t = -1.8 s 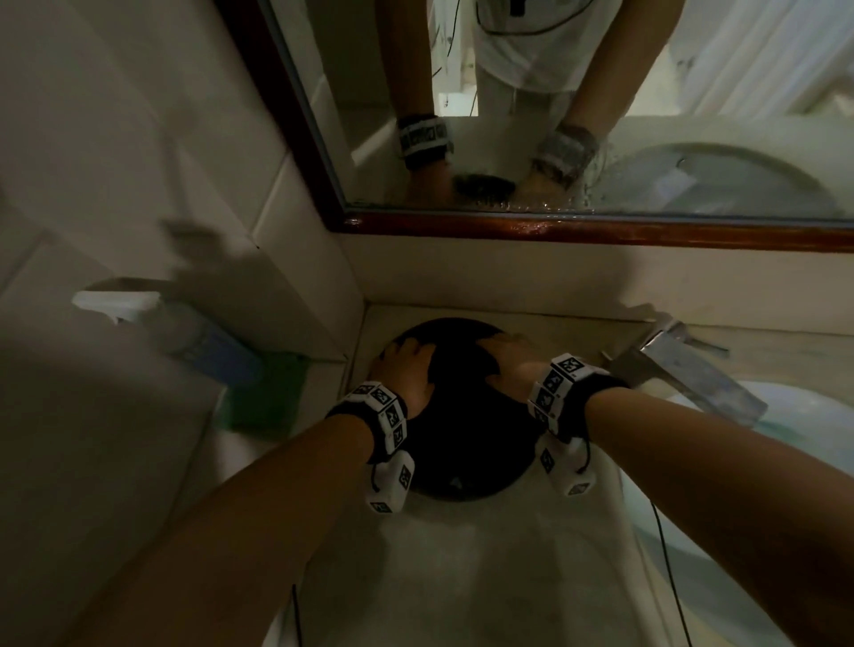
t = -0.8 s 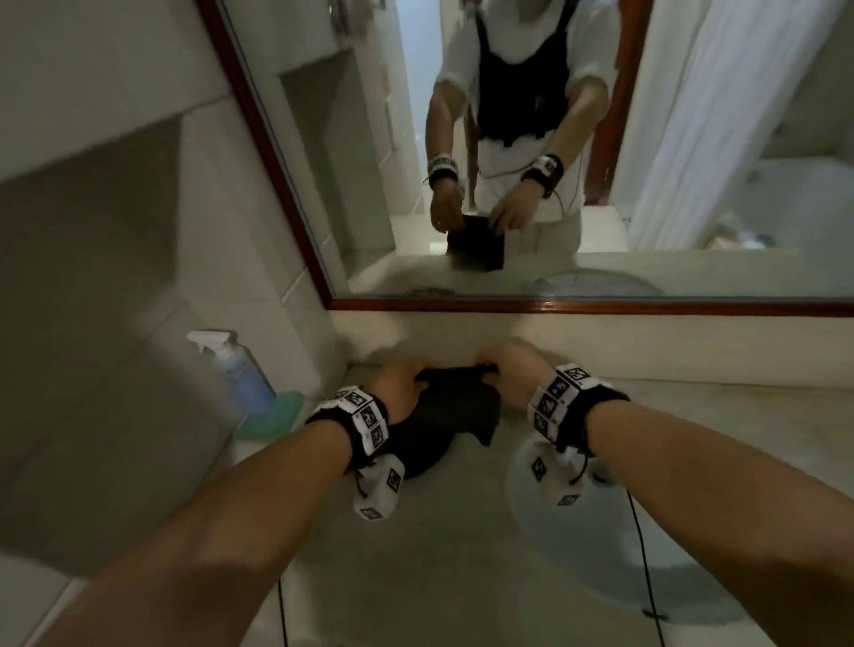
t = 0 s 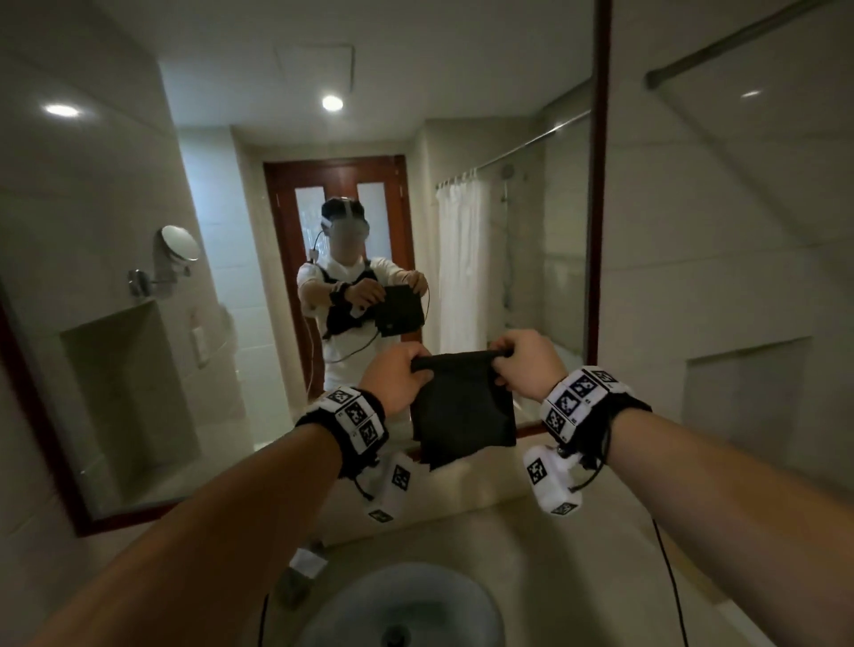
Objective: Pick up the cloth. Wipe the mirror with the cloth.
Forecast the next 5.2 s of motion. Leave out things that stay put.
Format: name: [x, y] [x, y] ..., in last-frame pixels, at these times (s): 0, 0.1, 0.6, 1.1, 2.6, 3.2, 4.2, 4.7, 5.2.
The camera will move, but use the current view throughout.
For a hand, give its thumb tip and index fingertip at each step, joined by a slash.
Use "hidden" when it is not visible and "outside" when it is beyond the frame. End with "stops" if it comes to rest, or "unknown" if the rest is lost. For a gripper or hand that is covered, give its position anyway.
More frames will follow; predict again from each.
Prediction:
black cloth: [463, 406] [474, 380] [483, 276] [524, 226] [513, 199] [499, 131] [566, 119] [566, 148] [536, 133]
left hand: [429, 371]/[434, 373] [441, 347]/[445, 348] [460, 245]/[461, 245] [497, 199]/[499, 197] [456, 199]/[456, 158] [460, 191]/[450, 149] [467, 179]/[456, 145] [467, 180]/[457, 149] [456, 186]/[455, 153]
right hand: [500, 364]/[488, 360] [503, 345]/[496, 337] [512, 244]/[507, 243] [545, 193]/[538, 192] [492, 227]/[485, 193] [476, 154]/[473, 115] [542, 135]/[550, 97] [543, 165]/[552, 128] [509, 152]/[513, 113]

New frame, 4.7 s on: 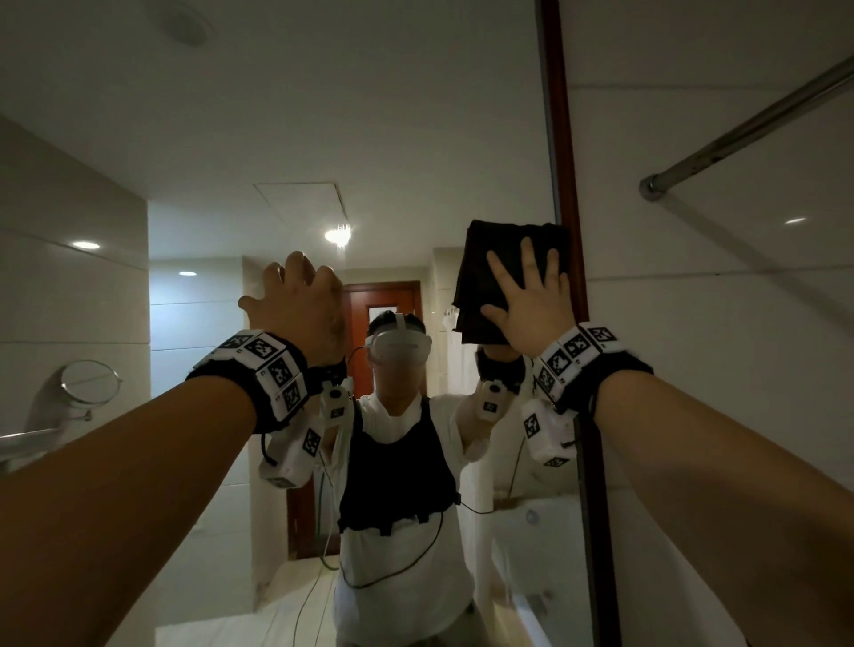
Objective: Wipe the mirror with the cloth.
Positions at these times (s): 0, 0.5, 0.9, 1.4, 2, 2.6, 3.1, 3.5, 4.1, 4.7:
black cloth: [512, 282] [457, 260] [438, 343] [434, 311] [435, 280] [443, 401] [449, 332] [472, 270] [513, 291] [528, 384]
left hand: [342, 332]/[328, 284] [328, 340]/[326, 290] [325, 330]/[327, 293] [327, 335]/[324, 291] [326, 341]/[323, 288] [345, 370]/[342, 310] [341, 377]/[342, 320] [345, 376]/[342, 318] [346, 381]/[342, 318] [349, 390]/[346, 323]
right hand: [482, 306]/[493, 252] [422, 287]/[424, 232] [413, 391]/[397, 331] [399, 330]/[397, 288] [406, 297]/[401, 247] [423, 435]/[398, 386] [425, 358]/[411, 306] [447, 291]/[442, 237] [483, 304]/[492, 252] [498, 398]/[507, 342]

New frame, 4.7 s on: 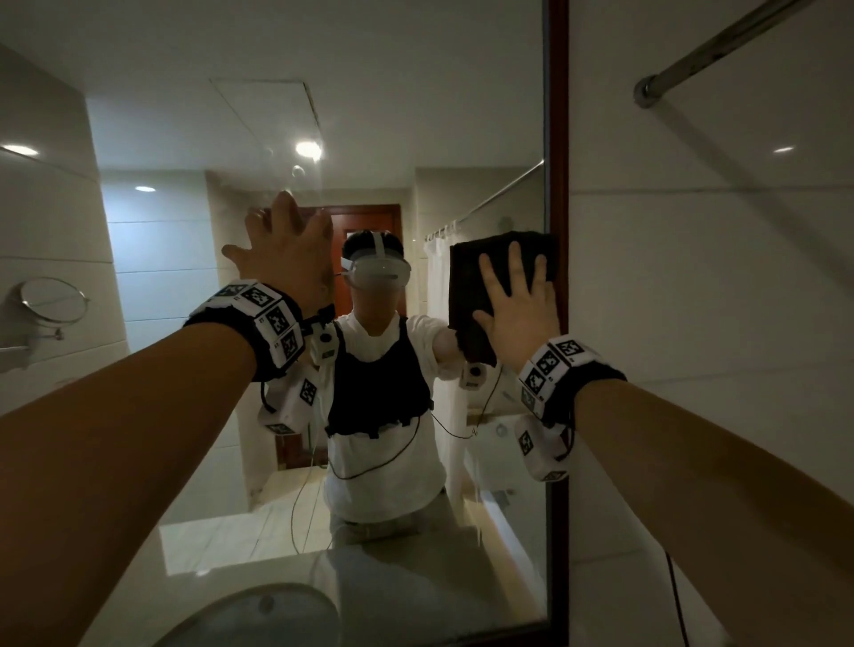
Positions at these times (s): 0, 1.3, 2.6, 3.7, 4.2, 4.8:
black cloth: [504, 296] [492, 235] [426, 244] [427, 338] [477, 357] [500, 312]
left hand: [329, 299]/[323, 230] [328, 291]/[322, 221] [323, 290]/[324, 220] [332, 383]/[341, 307] [324, 391]/[343, 309] [329, 378]/[342, 313]
right hand: [475, 310]/[487, 254] [468, 256]/[472, 194] [405, 273]/[395, 208] [402, 365]/[400, 303] [452, 384]/[461, 328] [472, 326]/[486, 270]

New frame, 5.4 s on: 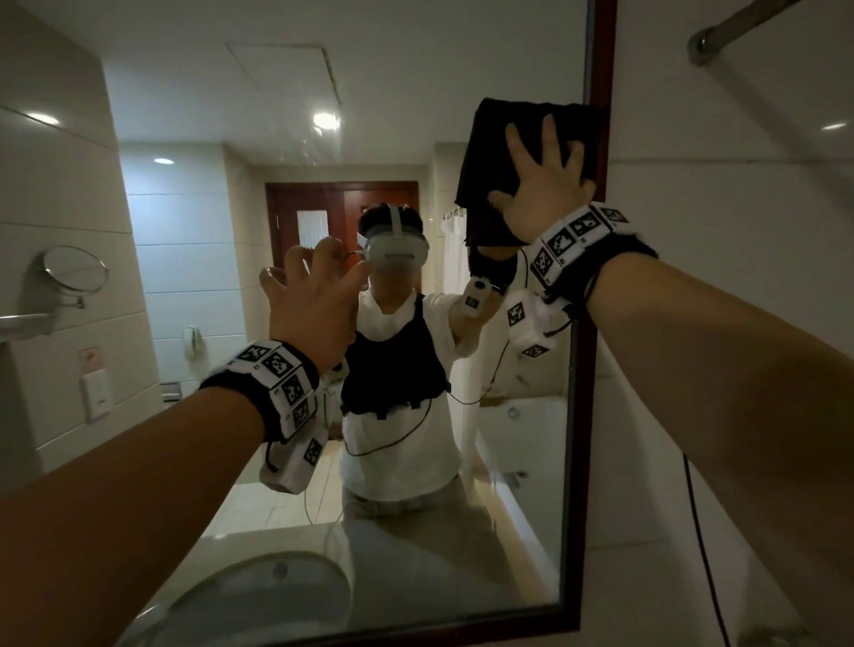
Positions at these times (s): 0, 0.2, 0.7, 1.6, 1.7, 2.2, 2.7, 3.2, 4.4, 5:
black cloth: [528, 171] [521, 210] [525, 334] [415, 372] [415, 373] [525, 333] [523, 401] [514, 443] [451, 437] [477, 301]
left hand: [338, 338]/[361, 275] [333, 333]/[362, 275] [342, 367]/[353, 311] [336, 391]/[352, 320] [338, 385]/[352, 319] [328, 386]/[352, 317] [329, 381]/[352, 316] [328, 383]/[352, 318] [331, 380]/[352, 316] [327, 391]/[352, 319]
right hand: [492, 197]/[510, 129] [488, 234]/[503, 167] [491, 356]/[509, 297] [391, 406]/[392, 354] [396, 406]/[395, 355] [495, 358]/[510, 302] [494, 416]/[516, 369] [486, 463]/[502, 414] [433, 479]/[421, 425] [448, 331]/[462, 267]

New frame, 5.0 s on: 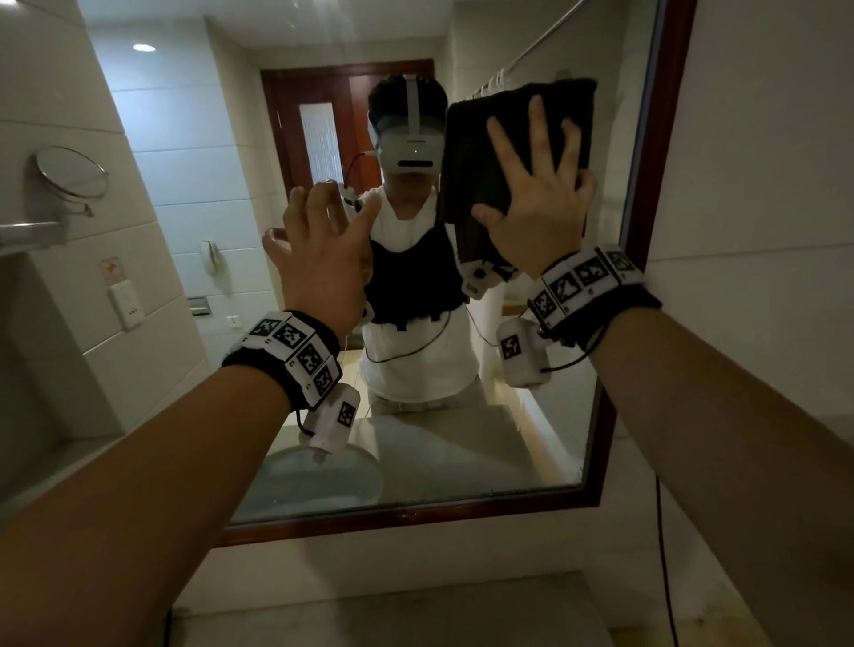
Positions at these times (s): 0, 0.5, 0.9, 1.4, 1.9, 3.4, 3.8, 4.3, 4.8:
black cloth: [515, 171] [542, 281] [574, 162] [560, 245] [549, 309] [506, 378] [446, 393] [516, 398] [546, 379]
left hand: [347, 283]/[368, 198] [347, 279]/[369, 197] [346, 291]/[369, 204] [367, 292]/[371, 204] [363, 290]/[372, 218] [386, 395]/[369, 334] stops
right hand: [479, 212]/[498, 127] [509, 321]/[524, 258] [528, 199]/[558, 112] [523, 282]/[545, 210] [533, 317]/[534, 283] [484, 376]/[508, 350] [428, 403]/[442, 373] [505, 411]/[518, 384] [535, 382]/[557, 352]

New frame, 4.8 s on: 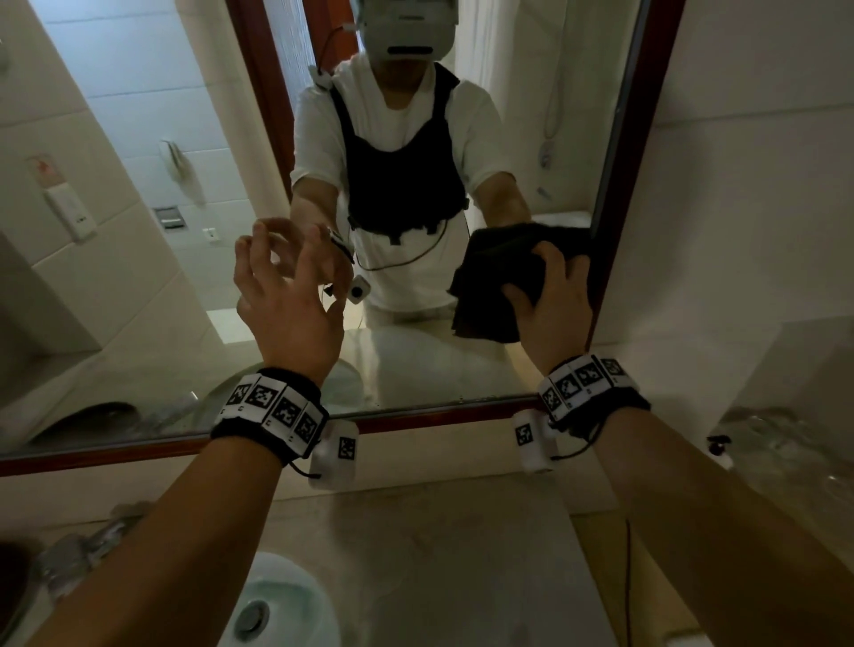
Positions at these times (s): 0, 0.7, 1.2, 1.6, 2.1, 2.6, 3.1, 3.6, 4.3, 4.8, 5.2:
black cloth: [520, 280] [496, 166] [468, 279] [463, 296] [458, 335] [459, 355] [455, 360] [527, 365] [532, 298] [526, 240] [517, 336]
left hand: [341, 299]/[311, 232] [333, 266]/[304, 211] [329, 291]/[310, 226] [358, 339]/[330, 278] [364, 326]/[327, 277] [363, 354]/[337, 301] stops
right hand: [508, 284]/[535, 248] [474, 176]/[494, 97] [457, 296]/[463, 251] [448, 309]/[459, 275] [442, 349]/[455, 326] [448, 379]/[459, 349] [442, 384]/[455, 359] [516, 384]/[529, 360] [521, 311]/[536, 282] [517, 257]/[535, 224] [514, 355]/[523, 331]

